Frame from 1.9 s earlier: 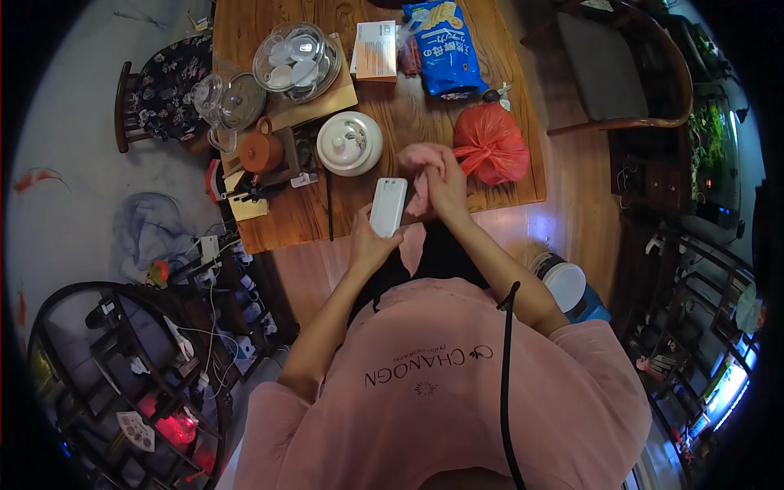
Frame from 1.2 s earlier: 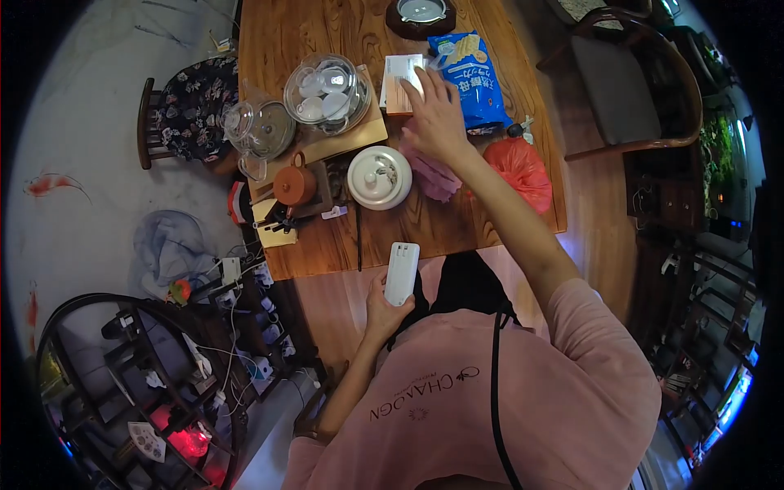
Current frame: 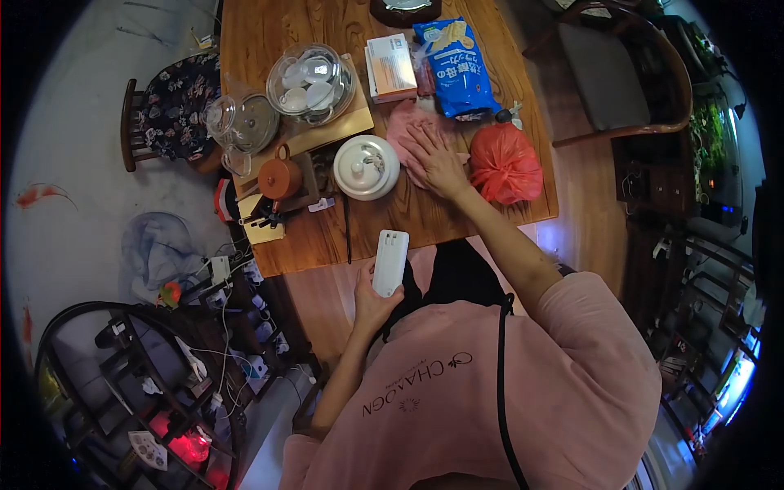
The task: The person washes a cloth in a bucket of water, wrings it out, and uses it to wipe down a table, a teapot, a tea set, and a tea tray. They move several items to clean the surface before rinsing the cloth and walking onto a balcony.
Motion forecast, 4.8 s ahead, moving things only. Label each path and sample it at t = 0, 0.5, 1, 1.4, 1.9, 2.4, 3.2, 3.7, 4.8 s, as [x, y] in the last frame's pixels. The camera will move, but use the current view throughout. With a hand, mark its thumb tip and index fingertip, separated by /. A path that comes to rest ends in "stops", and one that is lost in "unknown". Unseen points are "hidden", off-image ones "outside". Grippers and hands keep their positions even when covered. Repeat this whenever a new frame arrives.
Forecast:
pink cloth: [416, 132] [423, 202] [430, 227] [369, 176] [371, 229] [325, 241] [318, 249] [418, 247] [405, 171]
white power bank: [390, 261] [439, 137] [446, 144] stops
white lidded ceramic jar: [365, 167] [365, 167] [366, 165] [363, 160] [380, 192] [391, 185] [406, 175] [382, 195] [368, 220]
left hand: [401, 287]/[378, 258] [457, 157]/[424, 139] [402, 181]/[348, 166] [383, 178]/[332, 169] [389, 216]/[342, 189] [394, 223]/[355, 190] [389, 217]/[375, 193] [394, 224]/[348, 185] [375, 245]/[341, 208]
right hand: [414, 161]/[407, 137] [442, 240]/[437, 223] [437, 251]/[431, 232] [393, 144]/[392, 143] [406, 203]/[403, 189] [360, 218]/[357, 194] [360, 223]/[349, 205] [435, 230]/[438, 211] [398, 179]/[392, 155]

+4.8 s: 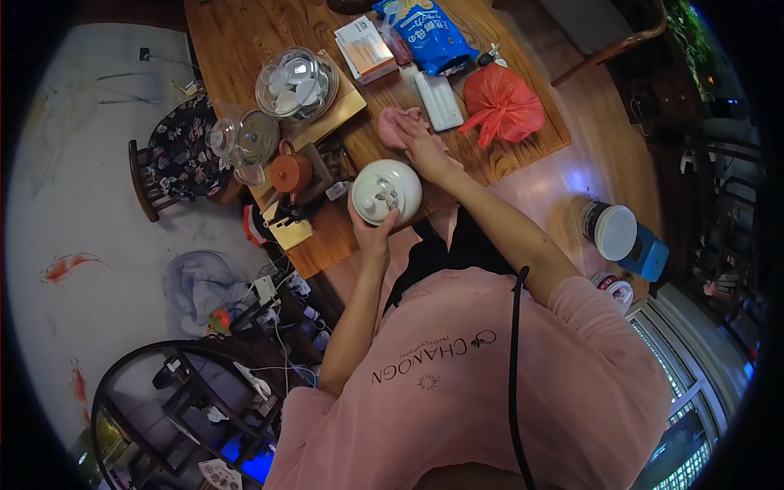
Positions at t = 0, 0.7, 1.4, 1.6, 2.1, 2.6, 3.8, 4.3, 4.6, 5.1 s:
pink cloth: [399, 126] [367, 145] [437, 166] [443, 154] [438, 152] [393, 196] [393, 203] [393, 216] [421, 244] [389, 230]
white lidded ceramic jar: [386, 192] [379, 239] [392, 107] [396, 103] stops
small white charger: [337, 190] [337, 190] [337, 190] [337, 190] [337, 190] [335, 191] [417, 146] stops
folded yellow cloth: [289, 230] [289, 230] [289, 230] [289, 230] [289, 230] [289, 230] [291, 217] [353, 246] [452, 173] [450, 169]
left hand: [396, 211]/[356, 186] [391, 262]/[351, 230] [408, 108]/[366, 102] [412, 105]/[366, 101] [416, 146]/[377, 141] [349, 183]/[332, 193] [286, 232]/[277, 238] [333, 261]/[330, 253] [425, 186]/[409, 172] [316, 206]/[285, 193]
right hand: [404, 146]/[391, 125] [380, 152]/[361, 145] [447, 150]/[442, 139] [452, 141]/[451, 129] [439, 177]/[432, 153] [408, 214]/[388, 199] [413, 219]/[392, 207] [402, 239]/[394, 223] [403, 250]/[398, 232] [399, 244]/[391, 230]

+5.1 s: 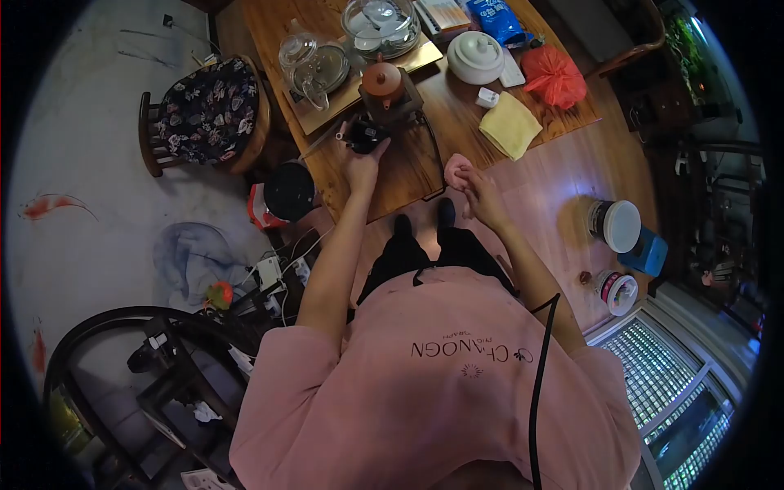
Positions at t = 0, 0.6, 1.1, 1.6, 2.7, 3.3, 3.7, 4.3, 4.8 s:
pink cloth: [458, 173] [424, 219] [462, 246] [490, 193] [499, 204] [473, 195] [483, 201] [519, 216] [520, 244]
black tea utensil holder: [363, 135] [401, 189] [461, 212] [454, 205] [464, 101] stops
orange clay teapot: [382, 81] [382, 81] [382, 81] [382, 81] [382, 81] [388, 76] [410, 57] [546, 39] [529, 18]
left hand: [386, 137]/[351, 121] [423, 213]/[412, 186] [456, 237]/[445, 184] [464, 245]/[473, 190] [485, 114]/[450, 87] [410, 91]/[376, 61] [429, 71]/[409, 35] [558, 60]/[542, 26] [539, 28]/[526, 6]
right hand: [468, 188]/[461, 172] [425, 182]/[416, 166] [487, 203]/[470, 181] [502, 162]/[478, 151] [523, 193]/[504, 194] [494, 176]/[476, 177] [514, 185]/[490, 189] [543, 213]/[524, 211] [543, 243]/[527, 237]

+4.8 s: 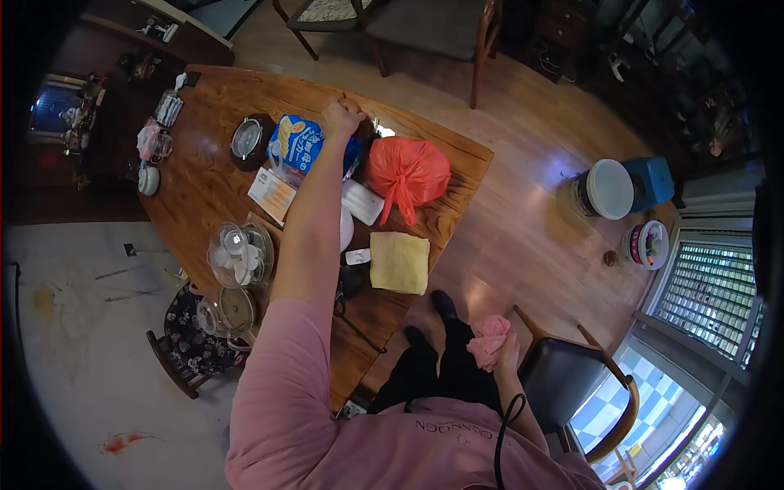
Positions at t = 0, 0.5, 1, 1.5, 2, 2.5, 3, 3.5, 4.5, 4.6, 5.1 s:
pink cloth: [489, 341] [471, 332] [392, 377] [326, 392] [291, 318] [330, 351] [303, 330] [290, 361] [322, 407] [302, 356] [341, 327]
brown square teapot stand: [283, 331] [283, 331] [282, 325] [282, 372] [270, 417] [269, 432] [264, 437] [262, 436] stops
left hand: [366, 114]/[339, 101] [291, 171]/[277, 138] [296, 347]/[257, 309] [294, 388]/[260, 359] [285, 430]/[247, 408] [283, 443]/[249, 426] [278, 446]/[245, 431] unknown
right hand: [511, 326]/[496, 325] [490, 314]/[472, 316] [400, 360]/[388, 363] [336, 399]/[333, 396] [293, 325]/[292, 313] [335, 361]/[329, 346] [297, 340]/[289, 327] [291, 371]/[279, 367] [329, 405]/[320, 401] [310, 357]/[296, 347] [348, 331]/[348, 323]

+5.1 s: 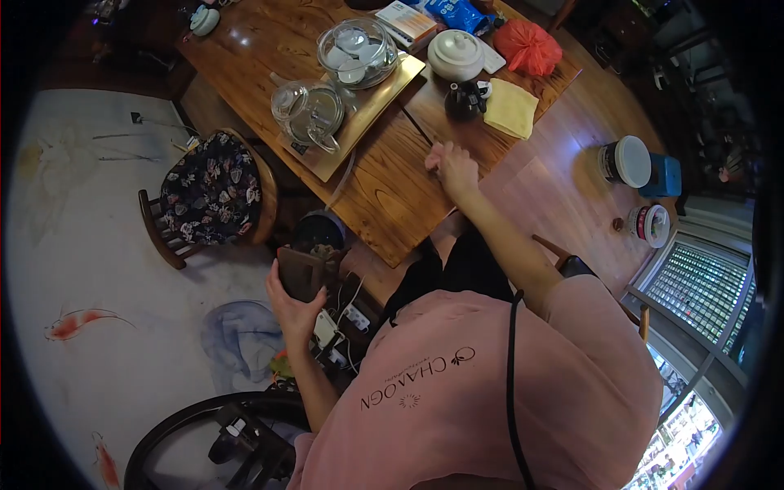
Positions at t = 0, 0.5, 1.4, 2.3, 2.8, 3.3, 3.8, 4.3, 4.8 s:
pink cloth: [436, 158] [463, 187] [348, 228] [377, 170] [399, 184] [458, 265] [493, 224] [480, 200] [455, 190]
brown square teapot stand: [303, 273] [302, 264] [300, 297] [289, 306] [297, 279] [377, 150] [397, 117] stops
left hand: [318, 289]/[277, 260] [318, 279]/[276, 248] [317, 312]/[273, 292] [307, 318]/[265, 301] [314, 296]/[269, 269] [384, 176]/[350, 126] [405, 140]/[377, 94] [412, 136]/[379, 89] [395, 133]/[360, 106]
right hand: [441, 165]/[448, 153] [469, 198]/[472, 179] [351, 236]/[334, 225] [379, 172]/[368, 157] [409, 177]/[394, 174] [465, 260]/[456, 262] [511, 227]/[500, 219] [498, 204]/[486, 193] [438, 201]/[428, 192]

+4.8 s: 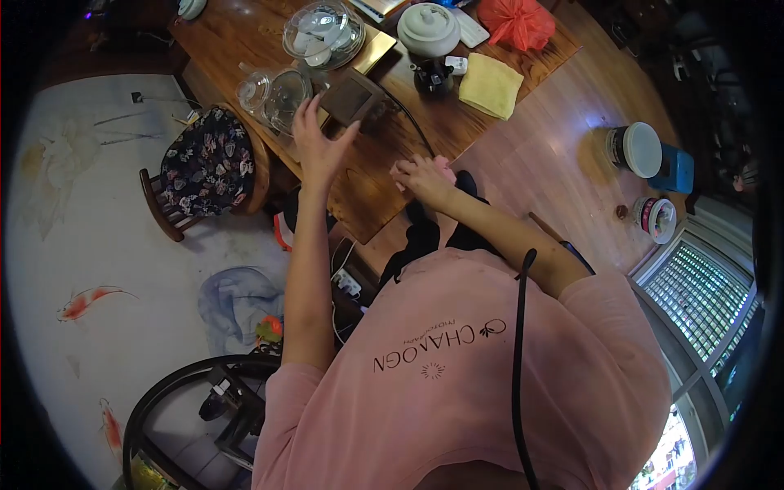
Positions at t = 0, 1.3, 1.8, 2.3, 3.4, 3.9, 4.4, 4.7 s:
pink cloth: [423, 171] [363, 178] [435, 179] [464, 154] [471, 153] [413, 126] [460, 161] [495, 170]
black tea utensil holder: [431, 76] [431, 76] [431, 76] [431, 76] [364, 173] [330, 145] stops
brown square teapot stand: [350, 98] [321, 124] [354, 105] [362, 93] [353, 102] stops
left hand: [348, 120]/[312, 95] [340, 150]/[301, 95] [366, 125]/[338, 79] [388, 104]/[357, 56] [390, 171]/[358, 164] [349, 140]/[325, 140] [455, 95]/[426, 81] [473, 65]/[448, 58]
right hand: [404, 183]/[394, 173] [362, 159]/[359, 152] [433, 174]/[428, 164] [464, 150]/[458, 142] [471, 123]/[467, 138] [402, 113]/[408, 110] [459, 153]/[453, 143] [502, 175]/[497, 169]

